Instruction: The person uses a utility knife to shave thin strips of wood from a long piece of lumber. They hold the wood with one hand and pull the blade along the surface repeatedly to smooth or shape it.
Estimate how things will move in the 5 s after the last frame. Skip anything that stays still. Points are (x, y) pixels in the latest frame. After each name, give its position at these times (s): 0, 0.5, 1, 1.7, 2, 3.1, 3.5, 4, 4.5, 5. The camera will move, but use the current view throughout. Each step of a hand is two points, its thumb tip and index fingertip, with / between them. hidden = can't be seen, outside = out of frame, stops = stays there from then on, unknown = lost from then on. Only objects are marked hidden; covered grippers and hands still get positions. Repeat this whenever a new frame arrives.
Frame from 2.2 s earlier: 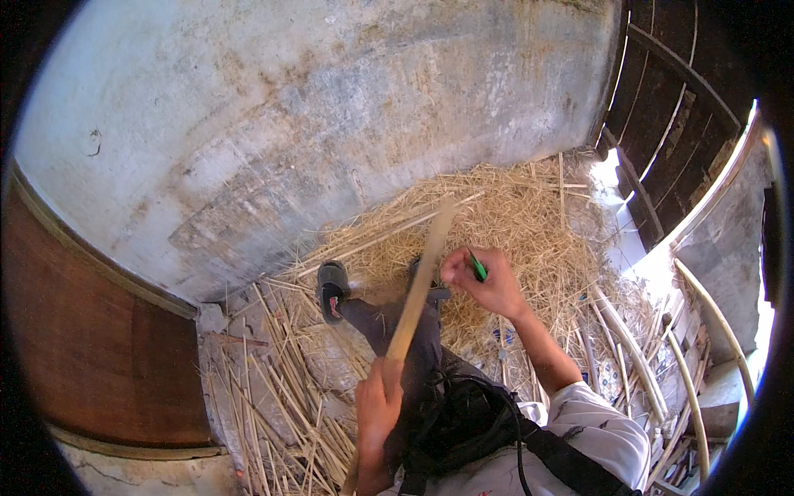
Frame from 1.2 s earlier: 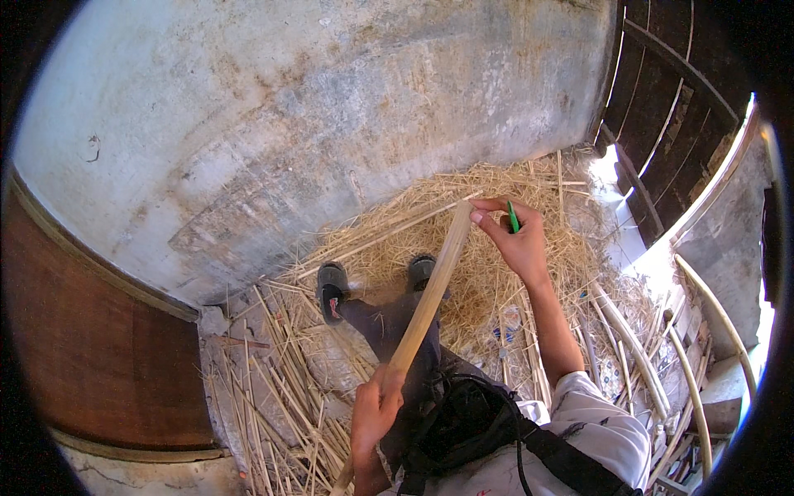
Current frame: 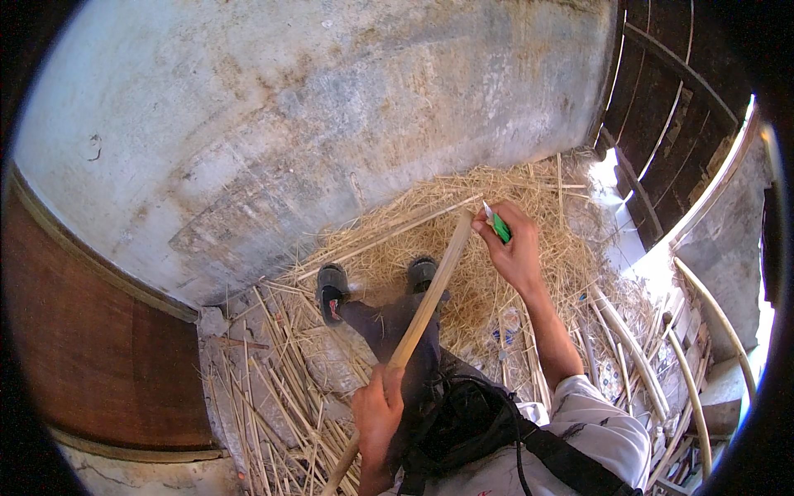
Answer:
long flat bamboo strip: (409, 337) (382, 330) (334, 317) (410, 323) (416, 329) (416, 339) (415, 339) (409, 341) (406, 336) (406, 319)
green utility knife: (499, 226) (479, 273) (552, 259) (523, 233) (524, 232) (530, 232) (530, 231) (527, 225) (497, 259) (447, 326)
left hand: (398, 372)/(385, 367) (380, 355)/(366, 351) (333, 349)/(337, 352) (388, 372)/(396, 383) (395, 375)/(399, 383) (395, 372)/(392, 370) (392, 373)/(389, 365) (401, 376)/(382, 357) (410, 370)/(386, 349) (411, 353)/(387, 340)
right hand: (477, 224)/(482, 213) (454, 272)/(457, 262) (519, 258)/(522, 253) (491, 230)/(488, 205) (483, 231)/(482, 201) (490, 220)/(493, 210) (494, 219)/(495, 217) (494, 221)/(497, 216) (473, 260)/(475, 241) (434, 339)/(440, 319)

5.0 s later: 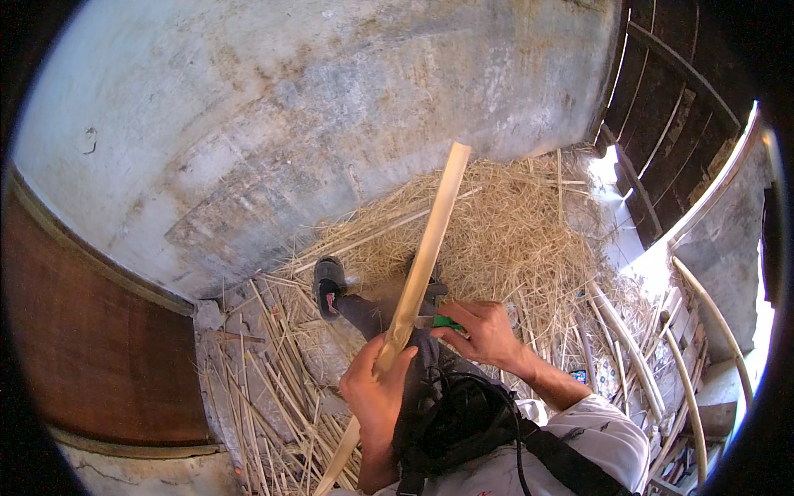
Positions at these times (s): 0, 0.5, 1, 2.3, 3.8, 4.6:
long flat bamboo strip: (404, 315) (407, 317) (413, 336) (399, 326) (406, 346) (428, 338)
green utility knife: (447, 322) (450, 311) (471, 260) (479, 259) (516, 202) (485, 252)
left hand: (410, 350)/(385, 336) (414, 357)/(390, 346) (417, 376)/(396, 367) (406, 369)/(385, 361) (405, 396)/(389, 392) (416, 379)/(422, 369)
right hand: (433, 335)/(440, 316) (435, 323)/(445, 305) (459, 268)/(466, 257) (467, 267)/(470, 254) (504, 200)/(503, 202) (456, 248)/(450, 253)

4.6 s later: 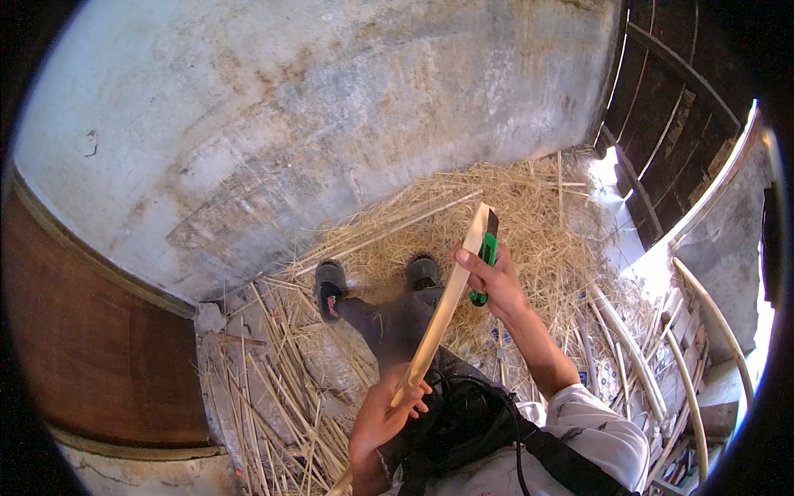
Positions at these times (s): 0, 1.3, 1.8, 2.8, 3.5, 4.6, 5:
long flat bamboo strip: (429, 341) (411, 325) (420, 353) (403, 326) (404, 332) (419, 347) (430, 345)
green utility knife: (486, 255) (446, 319) (503, 210) (434, 336) (441, 316) (488, 256) (507, 252)
left hand: (416, 382)/(422, 372) (407, 345)/(409, 355) (408, 381)/(408, 385) (407, 348)/(401, 346) (408, 357)/(402, 363) (422, 379)/(411, 372) (429, 384)/(407, 367)
right hand: (457, 251)/(451, 256) (430, 330)/(442, 313) (494, 217)/(503, 214) (429, 348)/(429, 325) (435, 324)/(438, 303) (470, 251)/(453, 255) (498, 241)/(468, 245)

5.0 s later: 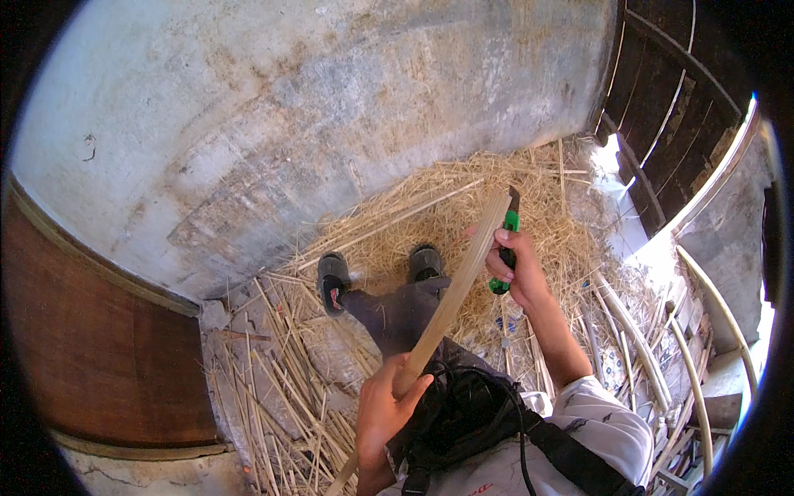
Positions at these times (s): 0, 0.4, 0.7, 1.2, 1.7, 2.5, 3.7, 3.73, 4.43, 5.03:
long flat bamboo strip: (432, 336) (443, 330) (426, 332) (413, 330) (409, 314) (407, 311) (401, 315) (400, 317) (403, 325) (409, 319)
green utility knife: (507, 239) (529, 231) (527, 234) (510, 245) (441, 329) (439, 324) (439, 308) (439, 308) (495, 233) (474, 248)
left hand: (432, 375)/(410, 359) (426, 380)/(405, 360) (413, 376)/(391, 358) (403, 365)/(394, 346) (401, 353)/(397, 338) (403, 349)/(396, 336) (395, 360)/(390, 346) (395, 361)/(390, 347) (395, 372)/(388, 359) (405, 369)/(385, 357)
right hand: (498, 228)/(469, 233) (526, 218)/(490, 219) (507, 225)/(500, 210) (491, 246)/(483, 228) (432, 345)/(434, 323) (431, 338)/(437, 318) (431, 317)/(437, 297) (432, 316)/(437, 296) (477, 236)/(469, 229) (444, 256)/(442, 255)

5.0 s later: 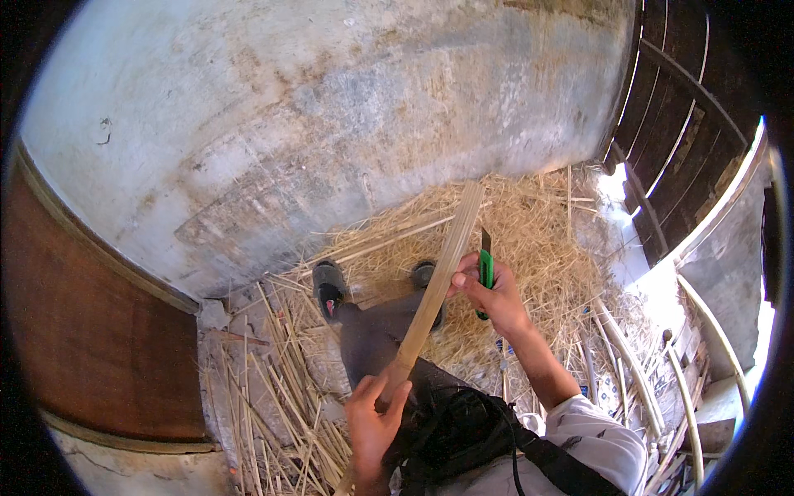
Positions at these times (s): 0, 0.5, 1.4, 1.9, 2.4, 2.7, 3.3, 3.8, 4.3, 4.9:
long flat bamboo strip: (417, 335) (433, 325) (433, 331) (414, 323) (413, 323) (414, 326) (414, 327) (422, 333) (429, 350) (415, 334)
green utility knife: (485, 270) (497, 267) (498, 274) (453, 327) (444, 328) (445, 326) (449, 316) (476, 259) (509, 221) (502, 261)
left hand: (409, 383)/(390, 371) (414, 381)/(405, 368) (410, 379)/(417, 372) (401, 359)/(412, 363) (404, 354)/(408, 359) (407, 356)/(409, 360) (411, 359)/(407, 360) (412, 376)/(406, 379) (413, 396)/(406, 400) (394, 380)/(411, 391)
right hand: (457, 276)/(453, 275) (470, 271)/(471, 268) (470, 277)/(466, 274) (442, 341)/(449, 319) (435, 339)/(443, 321) (436, 338)/(442, 321) (441, 324)/(451, 305) (467, 266)/(473, 257) (504, 225)/(510, 227) (491, 271)/(499, 260)

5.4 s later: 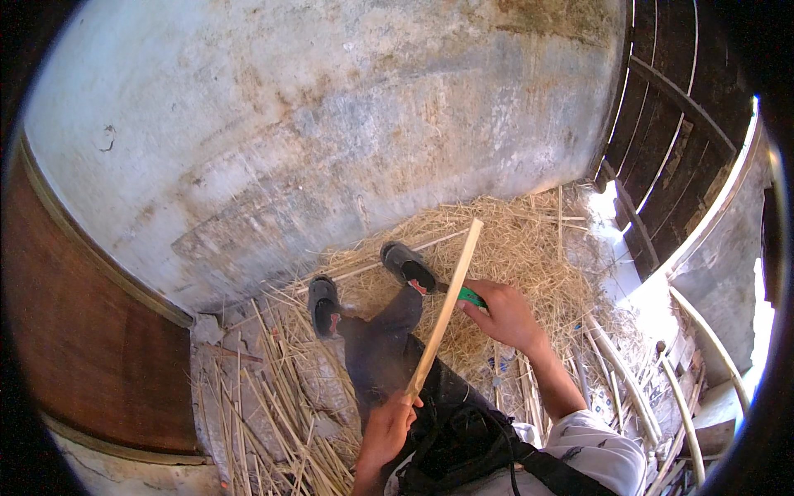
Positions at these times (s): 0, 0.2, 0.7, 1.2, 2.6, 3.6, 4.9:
long flat bamboo strip: (429, 352) (421, 354) (405, 349) (429, 336) (417, 326) (414, 327) (407, 327)
green utility knife: (469, 295) (480, 291) (509, 279) (494, 323) (453, 341) (448, 337) (436, 337)
left hand: (403, 395)/(417, 405) (399, 395)/(410, 401) (388, 389)/(402, 400) (393, 398)/(419, 409) (397, 376)/(416, 382) (398, 375)/(410, 384) (395, 380)/(401, 390)
right hand: (463, 304)/(462, 285) (476, 301)/(476, 282) (501, 282)/(511, 260) (493, 330)/(500, 325) (435, 355)/(445, 333) (432, 348)/(445, 331) (424, 350)/(429, 331)

